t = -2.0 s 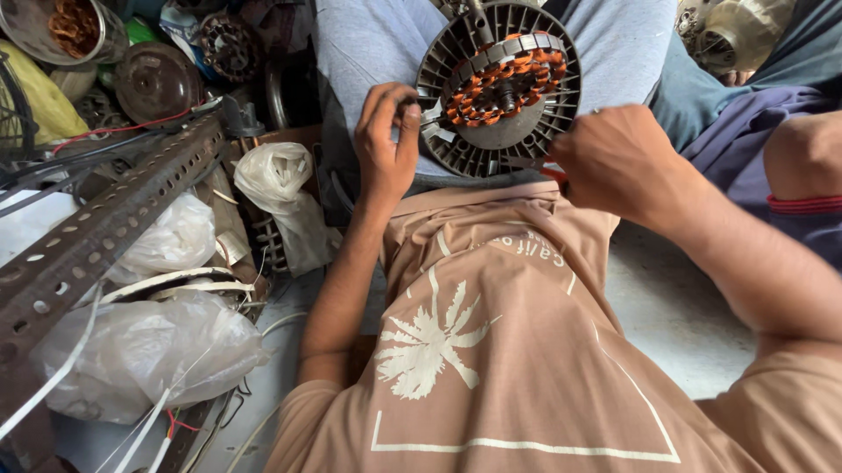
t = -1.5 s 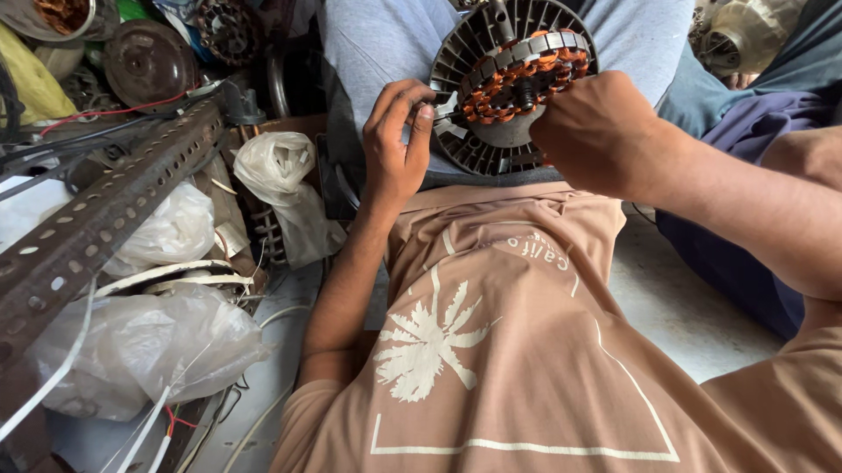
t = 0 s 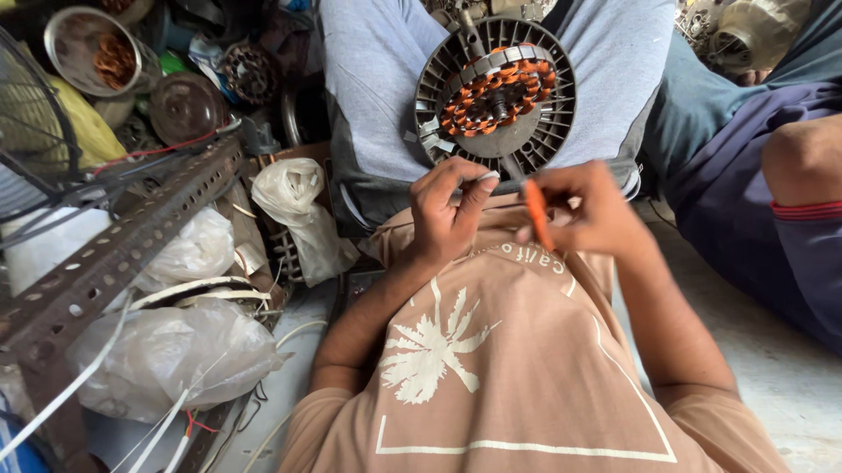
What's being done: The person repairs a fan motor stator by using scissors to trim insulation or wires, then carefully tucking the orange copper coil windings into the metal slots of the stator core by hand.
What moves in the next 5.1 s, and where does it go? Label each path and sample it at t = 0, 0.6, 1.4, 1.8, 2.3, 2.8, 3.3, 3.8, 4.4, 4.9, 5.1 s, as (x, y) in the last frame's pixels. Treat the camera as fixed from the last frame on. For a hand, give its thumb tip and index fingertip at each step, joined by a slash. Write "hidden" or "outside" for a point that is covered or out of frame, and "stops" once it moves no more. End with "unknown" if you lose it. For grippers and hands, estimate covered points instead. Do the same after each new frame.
orange-handled scissors: (529, 196) (521, 210) (521, 213) (523, 204) (549, 133) (528, 131) (469, 111) stops
copper-wound stator with shaft: (496, 91) (496, 91) (496, 91) (496, 91) (496, 91) (496, 91) (496, 91) (496, 91) (471, 110) stops
small white insulation strip: (491, 176) (484, 176) (484, 179) (468, 171) (475, 175) (482, 178) (489, 182) (471, 154) (484, 138) (494, 123) (492, 126)
left hand: (490, 176)/(483, 174) (485, 177)/(484, 176) (488, 181)/(486, 187) (485, 177)/(491, 181) (464, 175)/(456, 178) (481, 189)/(473, 189) (484, 182)/(479, 185) (474, 156)/(456, 140) (482, 136)/(460, 103) (474, 127)/(467, 106) (473, 127)/(464, 107)
right hand: (526, 230)/(531, 203) (515, 243)/(532, 225) (515, 250)/(540, 231) (518, 232)/(534, 212) (546, 146)/(571, 149) (540, 159)/(547, 145) (486, 199)/(487, 178) (492, 150)/(497, 141) (506, 116)/(503, 113) stops

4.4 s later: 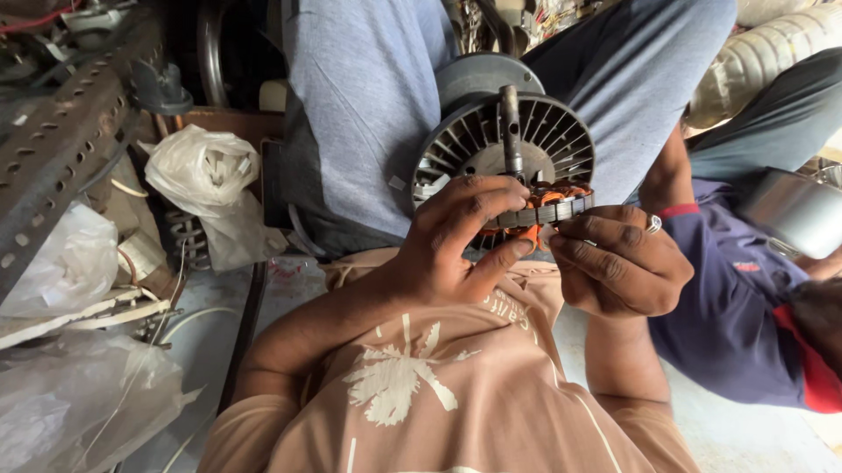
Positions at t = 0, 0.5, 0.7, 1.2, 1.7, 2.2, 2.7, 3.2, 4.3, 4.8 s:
copper-wound stator with shaft: (526, 208) (528, 213) (525, 215) (523, 213) (519, 220) (510, 211) (514, 215) (540, 197) (518, 200) (524, 197)
small white insulation strip: (528, 249) (547, 236) (543, 237) (534, 237) (531, 241) hidden hidden hidden hidden hidden
small white insulation strip: hidden hidden hidden hidden hidden hidden hidden hidden (570, 247) (607, 205)
left hand: (524, 240)/(519, 197) (524, 233)/(525, 202) (522, 233)/(521, 203) (521, 232)/(519, 205) (518, 253)/(514, 207) (525, 244)/(509, 206) (507, 243)/(494, 192) (401, 181)/(401, 154) (510, 222)/(491, 175) (530, 265)/(514, 235)
right hand: (560, 224)/(564, 230) (562, 227)/(564, 232) (555, 228)/(559, 232) (549, 232)/(548, 226) (544, 243)/(572, 226) (531, 237)/(592, 226) (552, 245)/(603, 205) (634, 236)/(657, 219) (574, 231)/(601, 238) (597, 204)/(617, 203)

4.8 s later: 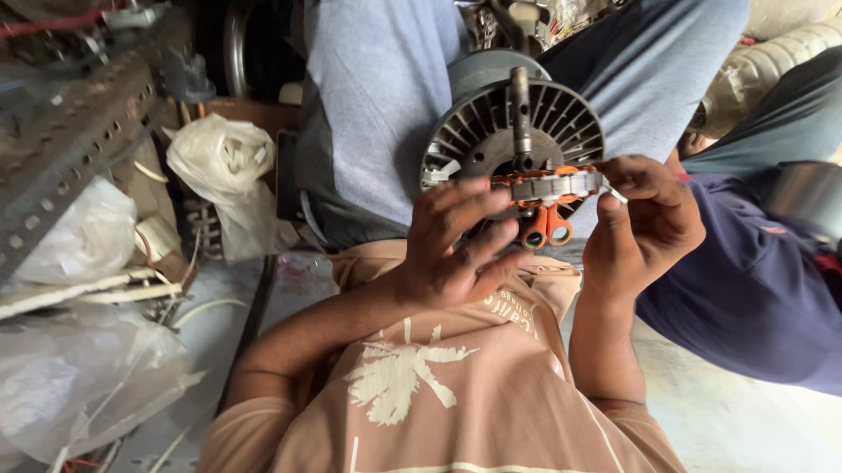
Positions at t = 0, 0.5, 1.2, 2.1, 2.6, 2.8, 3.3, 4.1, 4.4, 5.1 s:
copper-wound stator with shaft: (533, 188) (528, 188) (529, 188) (522, 188) (525, 178) (525, 172) (523, 164) (521, 173) (536, 183) (536, 183)
small white insulation strip: (616, 194) (580, 213) (565, 198) (548, 198) (547, 202) (548, 197) (545, 193) hidden hidden hidden
left hand: (536, 254)/(517, 218) (517, 213)/(505, 186) (525, 218)/(542, 207) (509, 216)/(533, 206) (544, 220)/(526, 107) (550, 214)/(516, 103) (541, 197)/(527, 131) (457, 187)/(446, 140) (430, 179)/(424, 162) (443, 220)/(443, 213)
right hand: (605, 193)/(626, 192) (597, 203)/(602, 214) (583, 193)/(589, 188) (563, 205)/(565, 191) (561, 205)/(585, 193) (563, 213)/(582, 209) (555, 208)/(596, 216) (616, 200)/(648, 164) (656, 215)/(674, 202) (536, 263)/(550, 253)

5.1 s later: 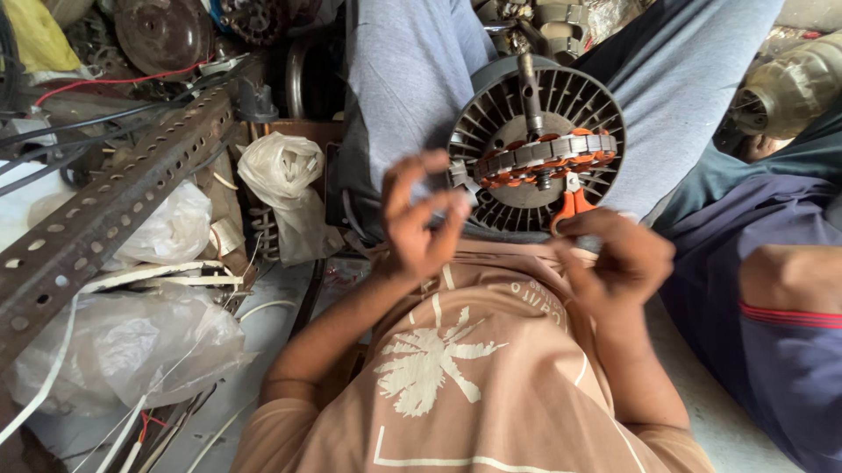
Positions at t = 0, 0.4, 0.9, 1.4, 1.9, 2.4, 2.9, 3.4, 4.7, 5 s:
copper-wound stator with shaft: (543, 158) (543, 158) (543, 158) (552, 154) (537, 167) (541, 170) (543, 167) (539, 171) (506, 157) (506, 153)
small white insulation strip: (468, 197) (526, 250) (570, 245) (586, 177) (566, 181) (572, 180) (568, 175) (565, 172) hidden hidden
left hand: (465, 199)/(465, 194) (519, 253)/(518, 246) (569, 251)/(562, 231) (557, 179)/(564, 168) (546, 183)/(549, 176) (545, 199)/(557, 178) (552, 196)/(562, 176) (548, 197)/(555, 180) (506, 191)/(489, 115) (516, 195)/(489, 115)
right hand: (558, 240)/(570, 229) (533, 262)/(538, 250) (570, 239)/(583, 234) (591, 175)/(606, 174) (577, 172)/(587, 172) (583, 175)/(595, 169) (579, 174)/(588, 164) (576, 176)/(585, 161) (554, 182)/(545, 171) (552, 194)/(545, 196)

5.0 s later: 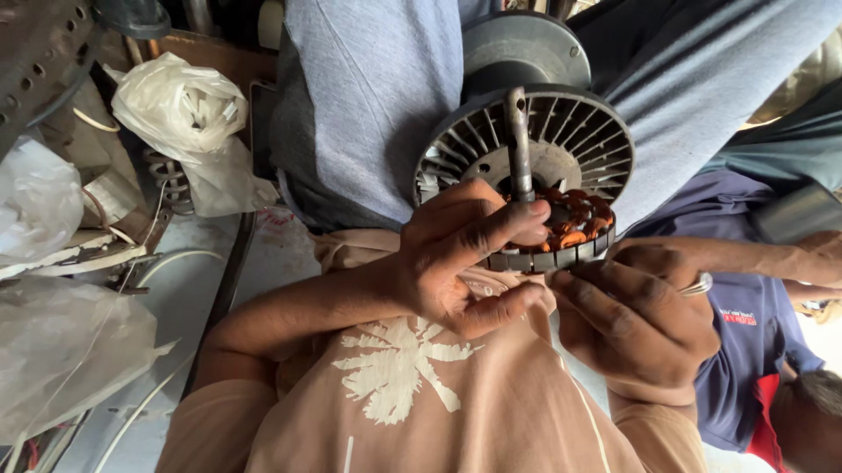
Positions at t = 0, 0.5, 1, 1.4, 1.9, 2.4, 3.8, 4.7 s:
copper-wound stator with shaft: (537, 233) (534, 215) (530, 207) (550, 237) (587, 253) (587, 253) (591, 226) (576, 231)
left hand: (534, 281)/(536, 200) (539, 276)/(528, 242) (555, 261)/(545, 224) (508, 243)/(536, 190) (464, 215)/(450, 200) (485, 274)/(491, 273) (562, 259)/(585, 260) (558, 265)/(584, 266)
right hand: (572, 272)/(565, 280) (559, 277)/(588, 264) (556, 254)/(591, 254) (587, 278)/(622, 262) (645, 318)/(686, 287) (537, 322)/(555, 301) (625, 282)/(631, 271) (610, 266)/(625, 265)

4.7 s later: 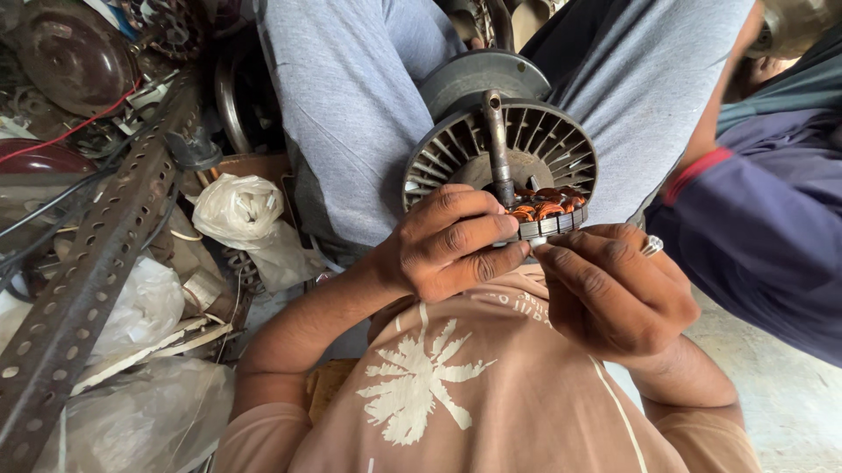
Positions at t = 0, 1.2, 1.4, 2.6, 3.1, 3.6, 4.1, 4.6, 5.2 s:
copper-wound stator with shaft: (513, 218) (501, 215) (500, 213) (498, 234) (496, 244) (496, 244) (496, 244) (509, 239) (518, 229)
small white insulation strip: (538, 243) (519, 250) hidden hidden hidden hidden hidden hidden hidden
small white insulation strip: hidden hidden hidden hidden hidden hidden hidden (550, 265) (570, 259)
left hand: (516, 253)/(528, 248) (495, 246)/(514, 166) (498, 250)/(509, 166) (449, 258)/(451, 210) (432, 234)/(434, 227) (448, 299)/(445, 295) (466, 307)/(459, 304) (504, 265)/(511, 262) (506, 248)/(530, 249)
right hand: (551, 241)/(552, 236) (546, 250)/(529, 242) (546, 251)/(537, 242) (553, 282)/(571, 217) (606, 308)/(621, 282) (466, 311)/(469, 298) (479, 306)/(480, 302) (568, 259)/(579, 268) (582, 250)/(594, 259)

